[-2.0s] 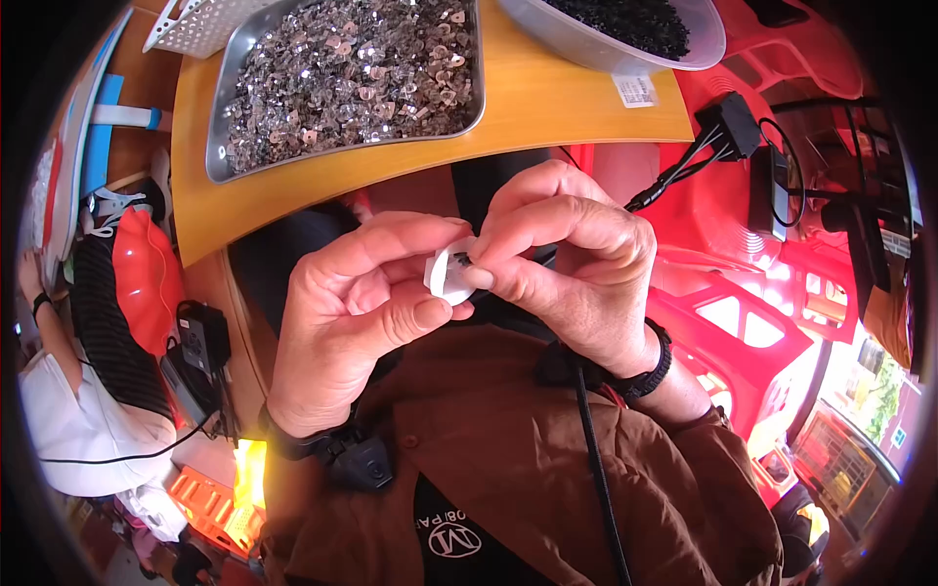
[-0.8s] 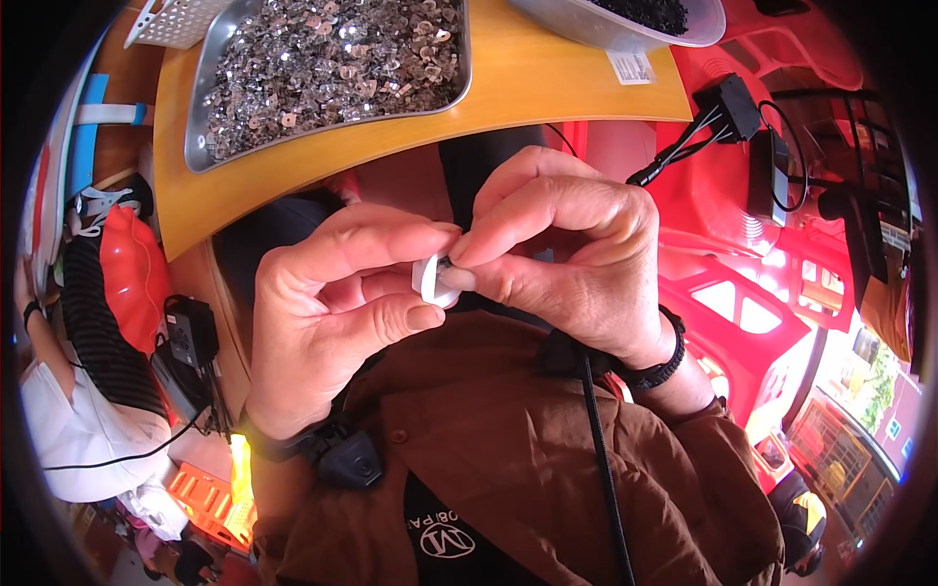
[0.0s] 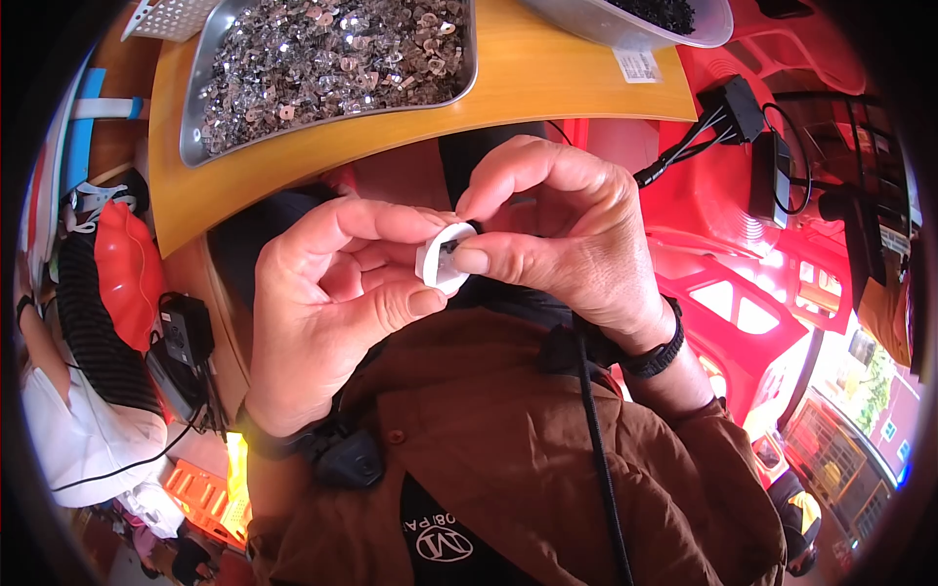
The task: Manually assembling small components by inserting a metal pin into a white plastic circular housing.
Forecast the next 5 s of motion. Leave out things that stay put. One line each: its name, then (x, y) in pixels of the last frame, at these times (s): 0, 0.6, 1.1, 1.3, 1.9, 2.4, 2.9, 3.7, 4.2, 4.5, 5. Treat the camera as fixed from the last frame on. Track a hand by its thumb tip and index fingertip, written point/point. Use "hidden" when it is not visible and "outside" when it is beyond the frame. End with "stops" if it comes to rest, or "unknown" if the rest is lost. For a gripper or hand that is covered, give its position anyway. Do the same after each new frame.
white plastic circular housing with black insert: (444, 259) (454, 268) (449, 262) (449, 250) (454, 236) (455, 233) (462, 249) (469, 233) (436, 243) (436, 252) (442, 246)
left hand: (436, 292)/(434, 216) (444, 304)/(446, 223) (430, 258)/(427, 228) (424, 260)/(418, 229) (441, 250)/(446, 207) (445, 261)/(440, 184) (462, 289)/(465, 210) (457, 265)/(461, 191) (419, 255)/(416, 165) (417, 257)/(420, 192) (430, 271)/(430, 217)
right hand: (464, 265)/(471, 230) (473, 263)/(480, 224) (459, 278)/(471, 238) (462, 260)/(466, 226) (474, 237)/(488, 231) (484, 229)/(481, 194) (480, 228)/(474, 200) (481, 214)/(475, 191) (481, 228)/(458, 174) (477, 244)/(456, 205) (482, 233)/(468, 202)

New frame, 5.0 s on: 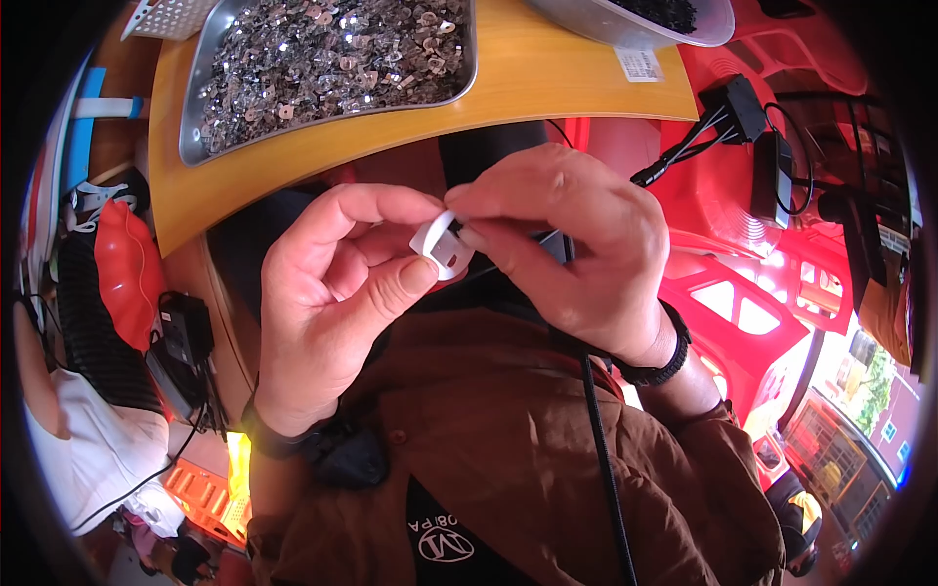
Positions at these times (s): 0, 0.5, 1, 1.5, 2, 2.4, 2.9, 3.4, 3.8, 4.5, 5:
white plastic circular housing with black insert: (443, 246) (447, 237) (451, 226) (451, 233) (454, 230) (444, 230) (449, 228) (460, 227) (447, 237) (460, 262) (415, 191)
left hand: (431, 272)/(431, 217) (435, 253)/(436, 181) (427, 234)/(418, 213) (437, 240)/(411, 219) (442, 240)/(431, 188) (424, 252)/(430, 192) (452, 264)/(437, 201) (462, 259)/(453, 196) (401, 217)/(439, 187) (438, 251)/(453, 226) (388, 213)/(382, 132)
right hand: (483, 234)/(469, 202) (484, 224)/(477, 193) (478, 231)/(473, 205) (472, 243)/(480, 215) (480, 219)/(481, 201) (469, 226)/(462, 194) (474, 228)/(462, 190) (489, 216)/(480, 191) (496, 228)/(476, 174) (496, 245)/(482, 218) (475, 249)/(495, 126)

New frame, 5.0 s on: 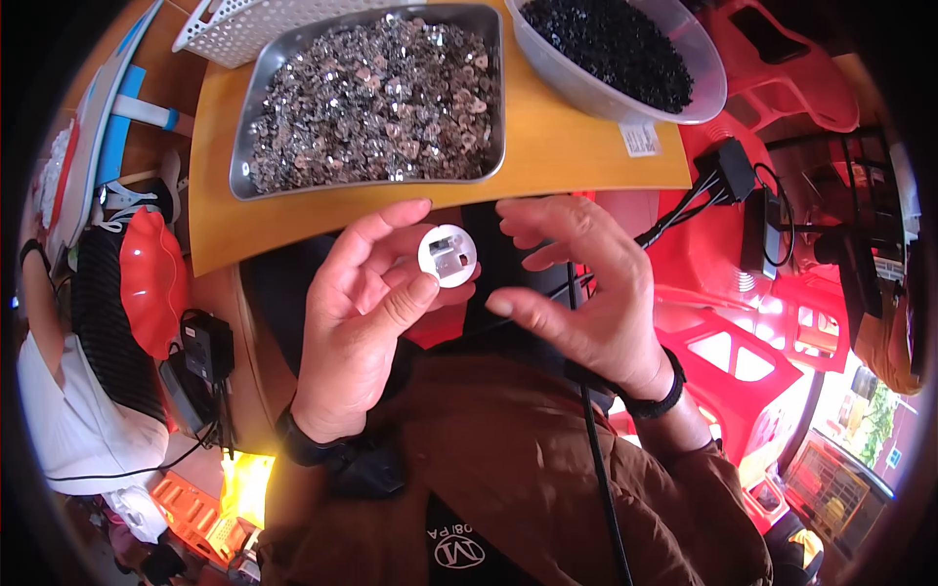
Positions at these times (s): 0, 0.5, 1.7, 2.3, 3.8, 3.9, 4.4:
white plastic circular housing with black insert: (447, 255) (433, 266) outside hidden hidden hidden hidden
left hand: (426, 272)/(420, 201) (409, 283)/(418, 232) (365, 278)/(382, 250) (291, 266)/(307, 246) (368, 269)/(378, 259) (336, 252)/(344, 241) (279, 193)/(272, 187)
right hand: (493, 305)/(513, 205) (454, 294)/(441, 233) outside unknown

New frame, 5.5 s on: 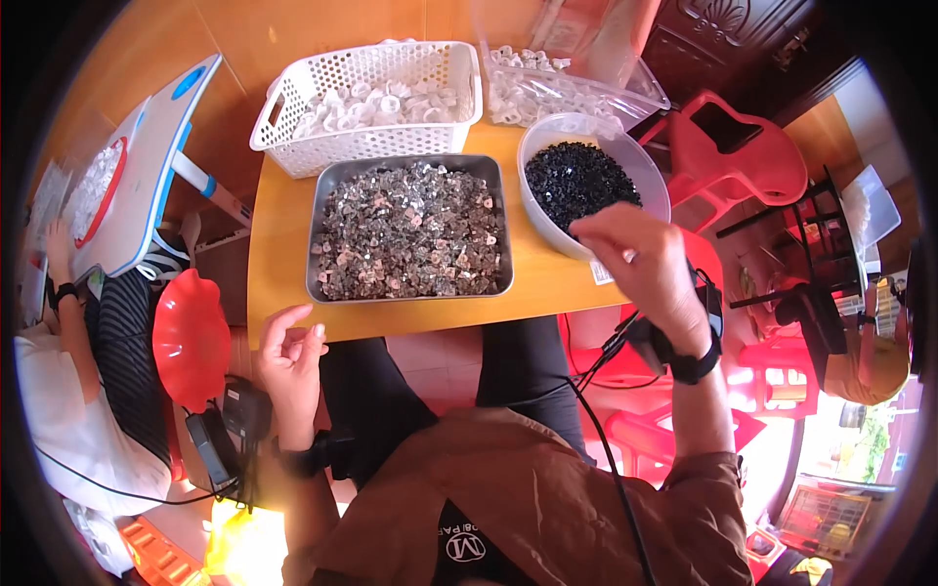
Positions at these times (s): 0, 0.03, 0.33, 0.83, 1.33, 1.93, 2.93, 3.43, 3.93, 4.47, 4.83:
white plastic circular housing: hidden hidden hidden hidden (447, 111) (401, 269) (381, 337) (362, 320) (394, 304) (443, 321) (448, 335)
small metal pin: hidden hidden hidden hidden hidden hidden hidden hidden (454, 275) (461, 337) (461, 351)
left hand: (323, 329)/(312, 309) (323, 330)/(313, 310) (322, 327)/(321, 316) (320, 299)/(318, 286) (316, 295)/(313, 279) (380, 287)/(393, 256) (376, 341)/(390, 325) (350, 319)/(360, 302) (380, 304)/(388, 285) (441, 338)/(436, 294) (443, 353)/(441, 308)
right hand: (588, 244)/(578, 231) (597, 232)/(587, 218) (526, 118)/(512, 107) (446, 109)/(436, 108) (458, 115)/(456, 114) (442, 281)/(424, 261) (449, 284)/(445, 270) (428, 260)/(424, 254) (463, 268)/(467, 261) (475, 343)/(477, 332) (479, 354)/(479, 342)

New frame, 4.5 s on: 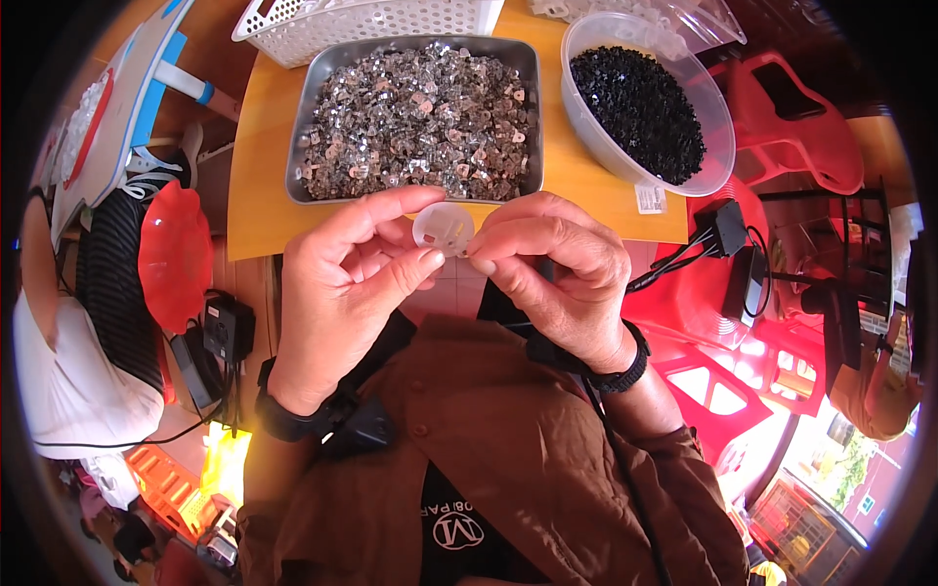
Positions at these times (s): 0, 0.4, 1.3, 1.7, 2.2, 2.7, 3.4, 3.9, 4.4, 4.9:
white plastic circular housing: (443, 230) (447, 250) (429, 258) (420, 289) (426, 299) (430, 297) (436, 295) (443, 292) (447, 289) (448, 286)
small metal pin: (463, 253) (463, 272) (504, 267) (464, 312) (441, 312) (439, 316) (450, 307) (449, 304) stops
left hand: (437, 253)/(437, 194) (438, 273)/(441, 212) (414, 266)/(437, 226) (389, 240)/(453, 267) (396, 252)/(459, 285) unknown
right hand: (483, 264)/(487, 249) (486, 278)/(488, 262) (514, 269)/(519, 255) (478, 321)/(490, 304) (463, 319)/(463, 306) (465, 320)/(461, 308) (472, 309)/(469, 305) (470, 307)/(474, 303) (475, 304)/(480, 307) (466, 304)/(474, 301)

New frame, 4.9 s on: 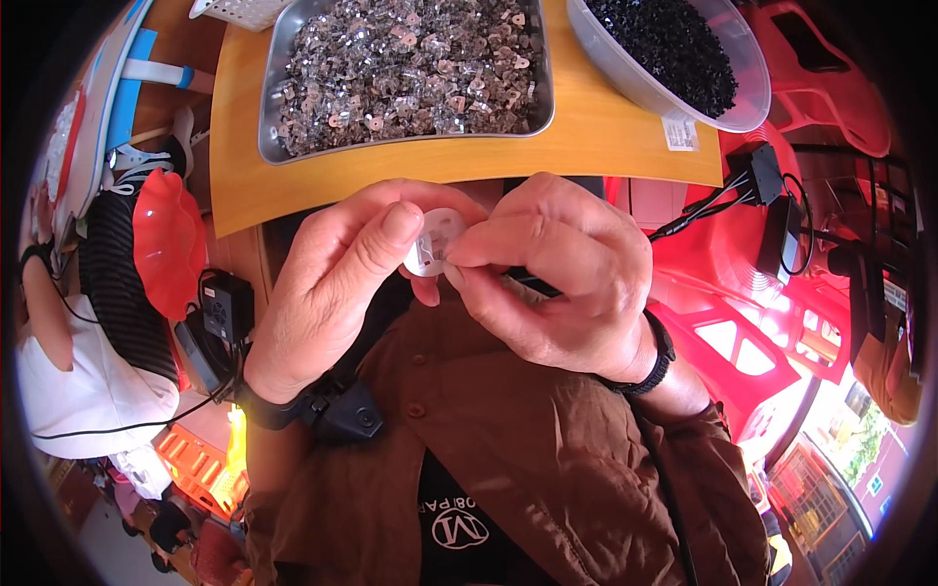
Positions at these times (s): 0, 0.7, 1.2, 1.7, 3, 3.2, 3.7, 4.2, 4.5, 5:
white plastic circular housing: (434, 242) (433, 246) (447, 241) (446, 228) (445, 203) (451, 205) (461, 212) (446, 199) (467, 209) (433, 188)
small metal pin: (440, 256) (433, 258) hidden hidden hidden hidden hidden hidden hidden (433, 175)
left hand: (404, 195)/(470, 209) (400, 191)/(471, 217) (415, 192)/(482, 222) (399, 167)/(455, 185) (429, 213)/(443, 169) (433, 227)/(445, 173) (446, 239)/(457, 184) (446, 231)/(452, 175) (457, 226)/(463, 175) (417, 205)/(434, 165)
right hand: (461, 262)/(469, 258) (477, 265)/(459, 241) (494, 280)/(461, 247) (441, 240)/(458, 193) (488, 219)/(472, 185) (502, 231)/(485, 186) (496, 226)/(484, 198) (482, 199)/(477, 190) (468, 209)/(510, 176) (494, 203)/(504, 138)

